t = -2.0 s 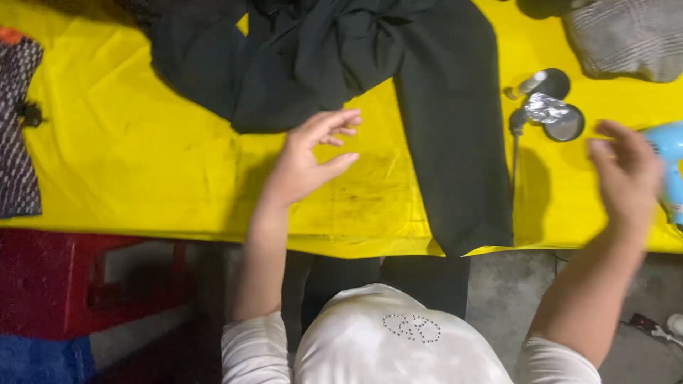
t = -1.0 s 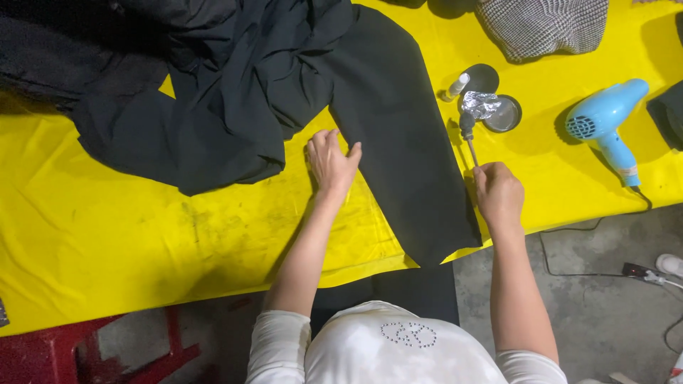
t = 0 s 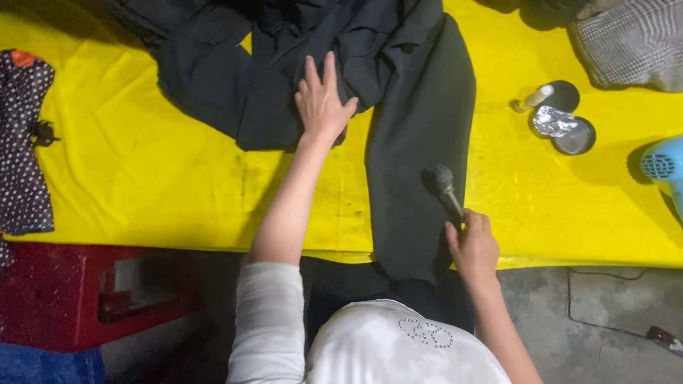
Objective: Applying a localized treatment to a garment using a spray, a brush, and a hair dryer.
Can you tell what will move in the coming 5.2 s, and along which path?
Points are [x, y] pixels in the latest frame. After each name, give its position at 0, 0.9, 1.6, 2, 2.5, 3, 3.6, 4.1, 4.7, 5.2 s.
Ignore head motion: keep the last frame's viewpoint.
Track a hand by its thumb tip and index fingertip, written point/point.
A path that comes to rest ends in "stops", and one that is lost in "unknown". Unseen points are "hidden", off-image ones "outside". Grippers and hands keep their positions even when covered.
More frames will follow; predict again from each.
black garment: [352, 91] [328, 77] [331, 95] [328, 83] [344, 85] [334, 93] [328, 102] [332, 98] [333, 96] [341, 92]
thin-handled brush with gray head: [454, 202] [493, 160] [500, 205] [463, 202] [482, 206] [448, 205] [416, 224] [394, 204] [456, 187] [482, 196]
left hand: [357, 97]/[330, 55] [226, 47]/[219, 41] [377, 27]/[370, 36] [374, 5]/outside [367, 173]/[360, 144] [396, 237]/[383, 231] [380, 247]/[375, 232] [402, 268]/[404, 250] [370, 182]/[362, 157] [366, 102]/[363, 114]
right hand: [448, 225]/[463, 215] [486, 181]/[495, 173] [491, 227]/[504, 218] [456, 224]/[466, 212] [471, 229]/[481, 219] [445, 226]/[453, 213] [434, 248]/[427, 231] [410, 224]/[401, 211] [467, 213]/[462, 199] [488, 221]/[488, 207]

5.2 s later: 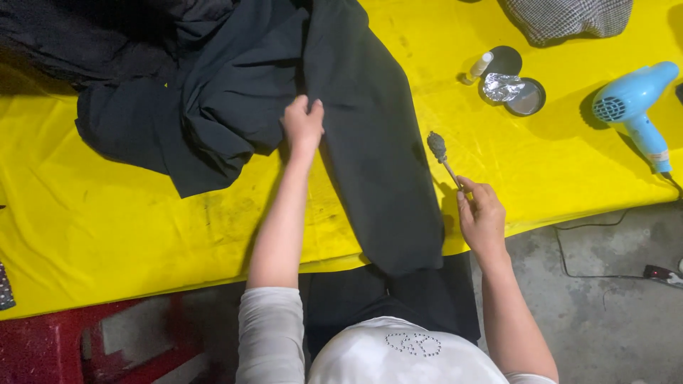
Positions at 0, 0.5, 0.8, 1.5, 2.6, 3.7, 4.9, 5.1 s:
thin-handled brush with gray head: [449, 171] [405, 195] [394, 202] [381, 203] [354, 225] [363, 169] [404, 125] [371, 143]
left hand: [318, 102]/[317, 114] [311, 129]/[292, 102] [315, 173]/[295, 148] [347, 223]/[339, 200] [364, 240]/[371, 233] [342, 198]/[336, 182] [335, 199]/[339, 190] [335, 199]/[338, 189]
right hand: [461, 195]/[458, 180] [418, 216]/[413, 202] [407, 222]/[401, 205] [396, 228]/[386, 208] [367, 259]/[367, 233] [385, 187]/[372, 177] [422, 147]/[407, 129] [396, 166]/[379, 150]

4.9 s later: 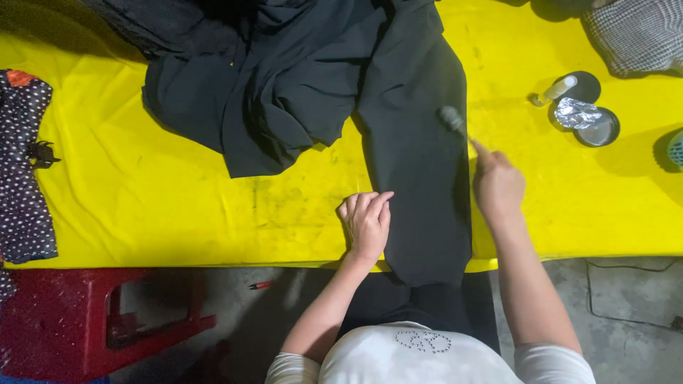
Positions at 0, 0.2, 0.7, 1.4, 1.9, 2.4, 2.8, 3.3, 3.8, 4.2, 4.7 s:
thin-handled brush with gray head: [468, 138] [433, 151] [463, 132] [448, 165] [491, 160] [481, 148] [516, 153] [514, 159] stops
right hand: [485, 163]/[473, 143] [456, 179]/[441, 160] [479, 158]/[466, 139] [463, 191]/[452, 174] [503, 190]/[495, 170] [494, 176]/[485, 158] [520, 184]/[518, 168] [558, 174]/[573, 160] outside [543, 169]/[558, 163] [558, 120]/[576, 110]

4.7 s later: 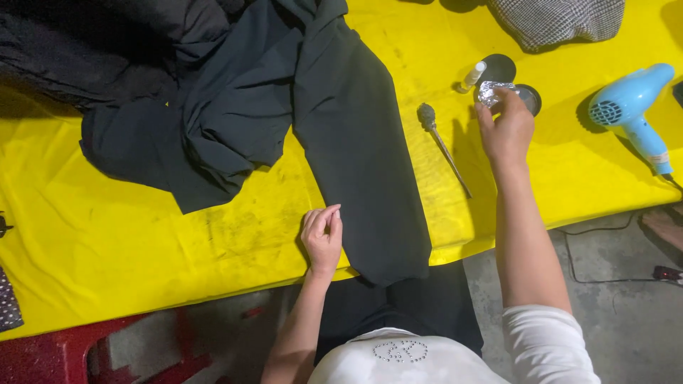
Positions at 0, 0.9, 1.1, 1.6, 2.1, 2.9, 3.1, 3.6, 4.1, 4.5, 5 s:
thin-handled brush with gray head: [445, 150] [445, 150] [445, 150] [445, 150] [445, 150] [445, 150] [445, 150] [445, 150] [451, 145] [546, 140] [535, 93]
small spray bottle with white top: [473, 76] [493, 132] [486, 145] [463, 184] [408, 189] [479, 90] [466, 79] [465, 85] stops
right hand: [482, 105]/[496, 93] [494, 130]/[498, 122] [482, 144]/[492, 139] [460, 188]/[449, 157] [392, 202]/[420, 162] [473, 97]/[484, 77] [460, 86]/[473, 64] [471, 115]/[495, 92] [460, 159]/[463, 157] [549, 165]/[550, 155] [544, 111]/[542, 98]

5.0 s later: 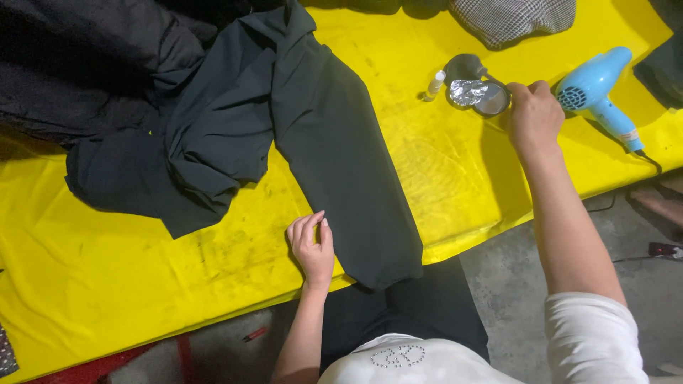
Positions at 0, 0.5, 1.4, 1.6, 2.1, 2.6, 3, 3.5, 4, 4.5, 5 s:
thin-handled brush with gray head: [499, 84] [493, 81] [380, 170] [323, 185] [325, 150] [345, 170] [345, 171] [318, 178] [315, 160] [371, 141] [447, 111]
left hand: [324, 219]/[323, 212] [323, 218]/[324, 210] [302, 198]/[292, 186] [305, 183]/[290, 167] [305, 183]/[300, 172] [304, 181]/[301, 172] [303, 182]/[301, 173] [302, 183]/[302, 174] [304, 184]/[303, 180] stops
right hand: [513, 101]/[509, 88] [512, 100]/[509, 90] [417, 188]/[404, 169] [365, 199]/[346, 182] [371, 170]/[351, 148] [390, 187]/[372, 170] [392, 186]/[369, 170] [361, 187]/[341, 173] [359, 173]/[342, 159] [408, 155]/[394, 139] [479, 136]/[468, 116]

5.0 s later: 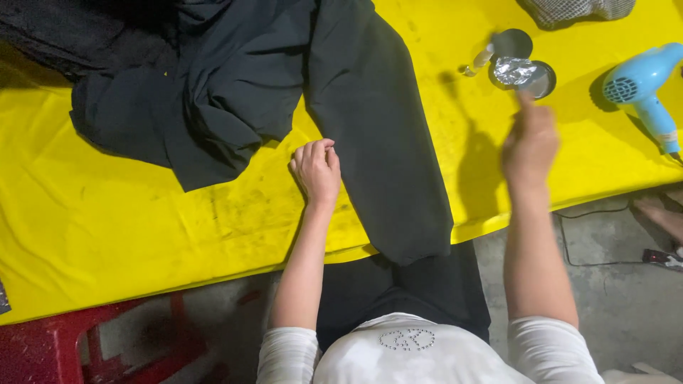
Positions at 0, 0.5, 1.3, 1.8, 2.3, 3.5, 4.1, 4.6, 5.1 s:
thin-handled brush with gray head: [514, 81] [548, 65] [545, 67] [559, 63] [357, 136] [399, 105] [411, 119] [362, 148] [397, 149]
right hand: [525, 118]/[519, 95] [567, 84]/[560, 66] [557, 94]/[563, 68] [576, 91]/[576, 70] [385, 157]/[363, 140] [423, 137]/[405, 115] [436, 147]/[418, 129] [386, 164]/[372, 151] [425, 174]/[407, 157]

